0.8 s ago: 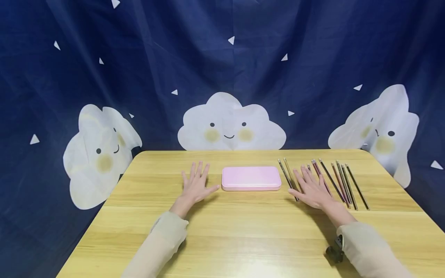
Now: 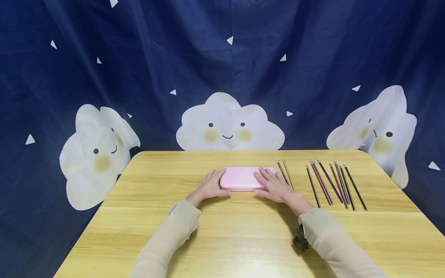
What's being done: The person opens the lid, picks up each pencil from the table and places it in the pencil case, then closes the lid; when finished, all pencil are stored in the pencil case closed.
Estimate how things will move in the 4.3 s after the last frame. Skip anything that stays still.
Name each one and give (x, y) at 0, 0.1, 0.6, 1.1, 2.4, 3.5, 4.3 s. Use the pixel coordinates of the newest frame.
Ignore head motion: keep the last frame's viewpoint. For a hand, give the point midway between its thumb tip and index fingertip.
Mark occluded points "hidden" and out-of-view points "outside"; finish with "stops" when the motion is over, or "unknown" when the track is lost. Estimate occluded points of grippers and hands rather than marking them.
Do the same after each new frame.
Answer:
right hand: (254, 183) (253, 183) (251, 184) (249, 182) (248, 181) (277, 159) (270, 173)

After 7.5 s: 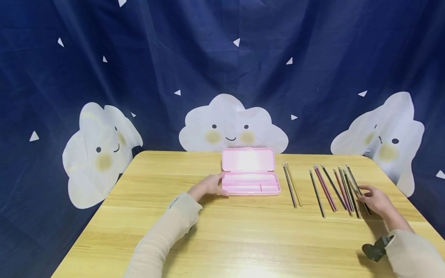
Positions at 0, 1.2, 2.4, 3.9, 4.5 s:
black pencil: (357, 188) (267, 178) hidden hidden hidden
right hand: (360, 190) (278, 181) (259, 184) (320, 176) (346, 186)

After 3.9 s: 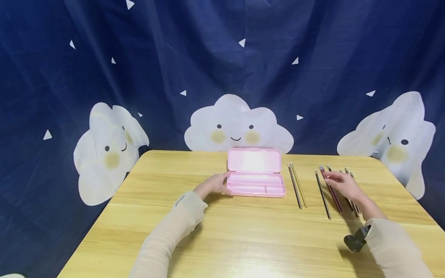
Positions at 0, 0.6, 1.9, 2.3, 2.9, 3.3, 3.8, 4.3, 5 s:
dark green pencil: (353, 178) (353, 178) hidden (327, 171) (288, 173) (267, 176) (257, 179) (254, 181) (254, 182)
right hand: (325, 177) (352, 187) unknown

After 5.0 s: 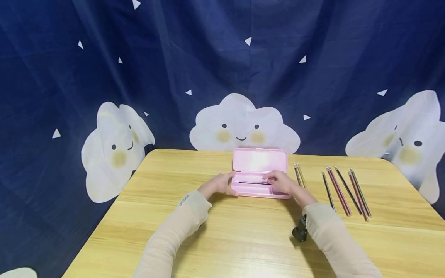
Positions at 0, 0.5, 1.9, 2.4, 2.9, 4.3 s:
dark blue pencil: (362, 193) (362, 193) (362, 193) (363, 193) hidden (276, 178)
right hand: (265, 180) (285, 178) (353, 189) (359, 195) unknown

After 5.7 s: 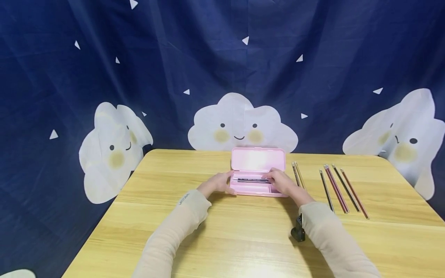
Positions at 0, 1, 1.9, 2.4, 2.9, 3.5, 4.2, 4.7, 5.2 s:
red pencil: (355, 194) (355, 194) (355, 194) (355, 194) (355, 194) (348, 185) (344, 181) (308, 170) (280, 173)
right hand: (266, 181) (265, 181) (293, 175) (323, 179) (344, 185) unknown

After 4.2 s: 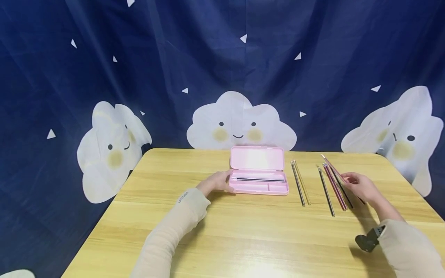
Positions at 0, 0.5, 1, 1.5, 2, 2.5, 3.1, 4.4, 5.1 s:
red pencil: (342, 178) (306, 169) (279, 172) (261, 174) (256, 176) (255, 177) (259, 177) stops
right hand: (343, 181) (313, 173) (285, 175) (268, 176) (261, 177) (259, 178) (262, 174) (314, 173) (335, 177)

